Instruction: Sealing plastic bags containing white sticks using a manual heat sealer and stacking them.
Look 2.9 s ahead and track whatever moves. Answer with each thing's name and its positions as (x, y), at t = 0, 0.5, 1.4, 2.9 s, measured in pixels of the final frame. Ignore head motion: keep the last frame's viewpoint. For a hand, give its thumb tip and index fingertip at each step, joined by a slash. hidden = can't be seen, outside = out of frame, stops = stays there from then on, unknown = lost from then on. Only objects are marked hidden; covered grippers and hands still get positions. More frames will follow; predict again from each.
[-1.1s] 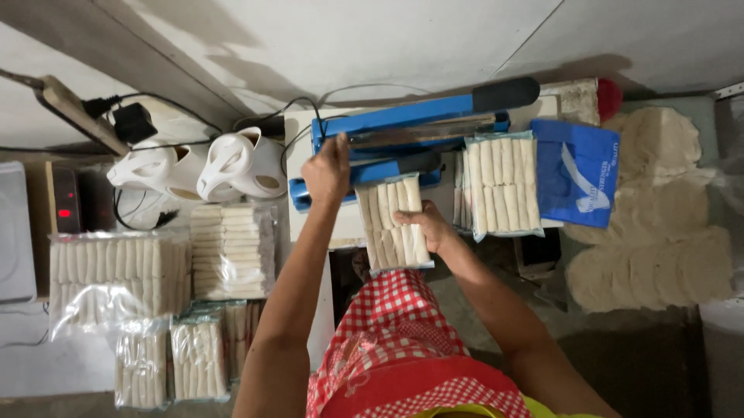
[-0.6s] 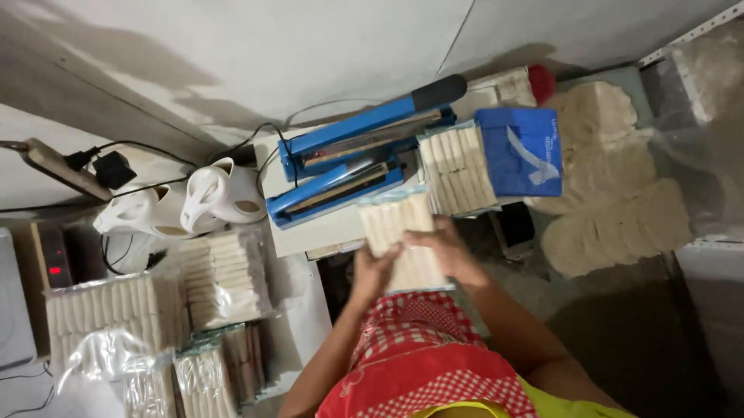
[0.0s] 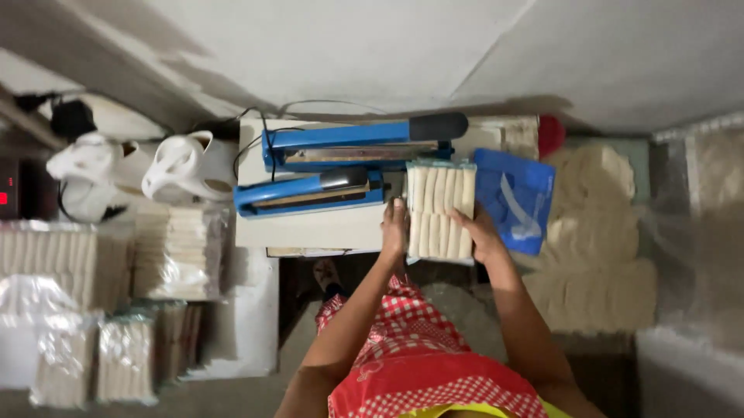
plastic bag of white sticks: (442, 212) (476, 215) (484, 230) (234, 334)
stack of bagged white sticks: (444, 214) (447, 217) (442, 235) (233, 348)
left hand: (406, 198)/(397, 200) (427, 198)/(414, 204) (454, 253)/(382, 223) (53, 398)/(48, 386)
right hand: (442, 211)/(463, 192) (474, 220)/(466, 208) (498, 258)/(472, 248) (217, 341)/(244, 323)

